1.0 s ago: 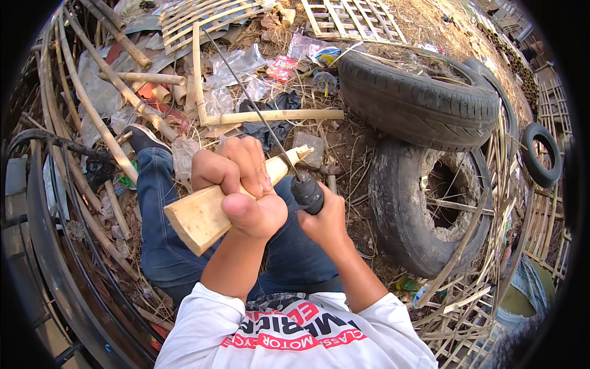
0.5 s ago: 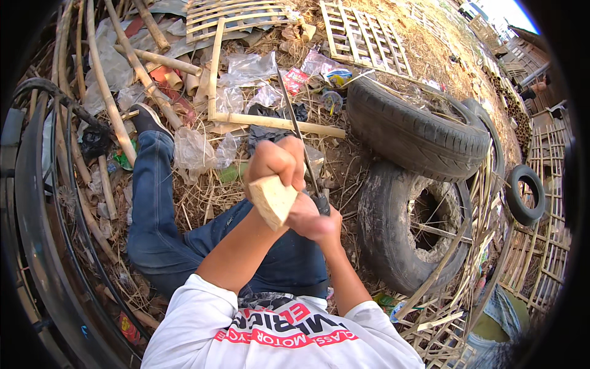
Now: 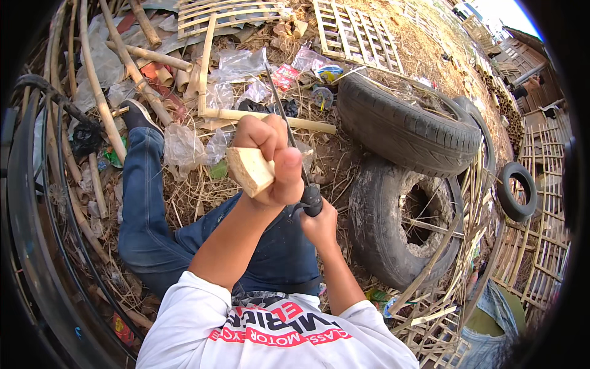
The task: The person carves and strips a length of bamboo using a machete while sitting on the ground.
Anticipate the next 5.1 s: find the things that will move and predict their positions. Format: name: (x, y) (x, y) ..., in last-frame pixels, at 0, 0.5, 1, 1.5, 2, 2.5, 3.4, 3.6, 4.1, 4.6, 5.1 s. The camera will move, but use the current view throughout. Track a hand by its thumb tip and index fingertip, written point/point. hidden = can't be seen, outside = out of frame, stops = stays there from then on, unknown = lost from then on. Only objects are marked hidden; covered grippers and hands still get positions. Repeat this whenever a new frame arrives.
pale split bamboo strip: (258, 169) (300, 162) (298, 157) (310, 149) (316, 155) (312, 161) (307, 153) (309, 147) (306, 154) (305, 163) (302, 161)
machete with black handle: (288, 132) (265, 127) (283, 134) (252, 141) (245, 141) (227, 151) (278, 138) (294, 129) (278, 136) (270, 150) (226, 151)
left hand: (309, 162)/(274, 154) (259, 161)/(250, 156) (239, 153)/(239, 155) (261, 169)/(252, 158) (267, 178)/(267, 173) (261, 195)/(261, 183) (247, 162)/(253, 165) (247, 159)/(249, 157) (248, 178)/(245, 166) (240, 191)/(241, 179) (231, 194)/(240, 180)
right hand: (306, 208)/(310, 199) (296, 210)/(301, 196) (293, 210)/(297, 205) (291, 219)/(298, 202) (293, 220)/(298, 205) (288, 224)/(294, 203) (297, 216)/(296, 207) (298, 215)/(298, 209) (297, 212)/(299, 205) (298, 214)/(303, 203) (287, 222)/(295, 210)

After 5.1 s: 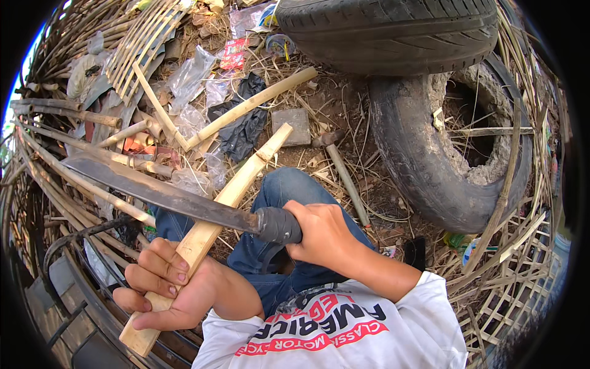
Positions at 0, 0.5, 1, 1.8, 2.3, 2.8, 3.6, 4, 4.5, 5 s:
pale split bamboo strip: (224, 202) (219, 201) (230, 210) (239, 214) (224, 216) (223, 217) (216, 232) (221, 221) (163, 226) (151, 272)
machete with black handle: (189, 204) (259, 145) (219, 169) (239, 152) (199, 177) (238, 159) (183, 201) (265, 131) (408, 155) (476, 135)
left hand: (131, 329)/(148, 297) (128, 328)/(144, 298) (168, 348)/(169, 314) (190, 358)/(187, 326) (175, 353)/(176, 319) (163, 344)/(169, 314) (168, 348)/(173, 314) (166, 346)/(169, 311) (109, 304)/(121, 295) (131, 314)/(138, 304)
right hand: (295, 229)/(298, 211) (320, 214)/(324, 196) (301, 221)/(299, 201) (308, 211)/(309, 193) (297, 223)/(297, 205) (304, 213)/(306, 195) (292, 225)/(290, 204) (325, 203)/(327, 185) (455, 238)/(462, 224) (503, 215)/(509, 202)

